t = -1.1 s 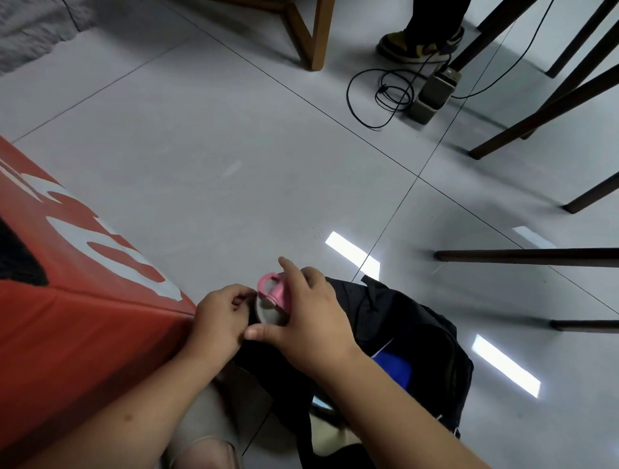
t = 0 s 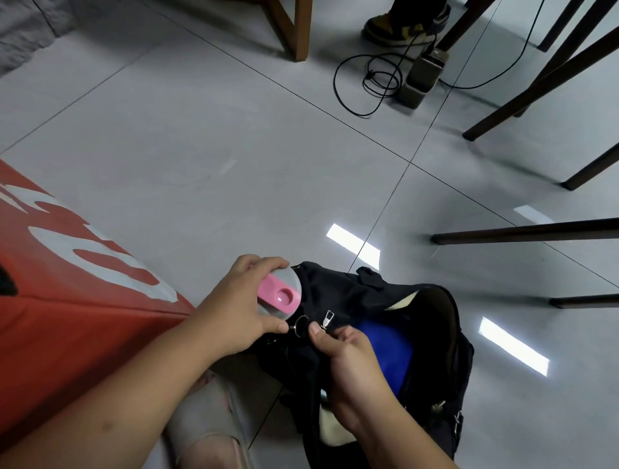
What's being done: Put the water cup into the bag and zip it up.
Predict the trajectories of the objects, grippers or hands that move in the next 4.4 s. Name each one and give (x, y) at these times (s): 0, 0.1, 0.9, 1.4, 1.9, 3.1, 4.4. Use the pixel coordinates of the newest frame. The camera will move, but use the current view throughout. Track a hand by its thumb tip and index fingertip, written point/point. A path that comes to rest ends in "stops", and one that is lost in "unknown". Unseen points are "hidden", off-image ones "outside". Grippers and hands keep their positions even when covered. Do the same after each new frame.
water cup with pink lid: (279, 293) (274, 296) (264, 285) stops
black duffel bag: (372, 353) (371, 356) (376, 358) (384, 358) (372, 355) (380, 366) (373, 359)
left hand: (288, 329)/(290, 262) (286, 331)/(285, 266) (304, 324)/(313, 290) (299, 311)/(292, 312) (281, 301)/(281, 298) (358, 375)/(371, 357) (352, 362)/(358, 358)
right hand: (307, 329)/(298, 329) (304, 330)/(296, 332) (306, 327)/(306, 332) (313, 320)/(317, 329) (334, 329)/(340, 332) (389, 359)/(399, 361) (494, 426)/(503, 436)

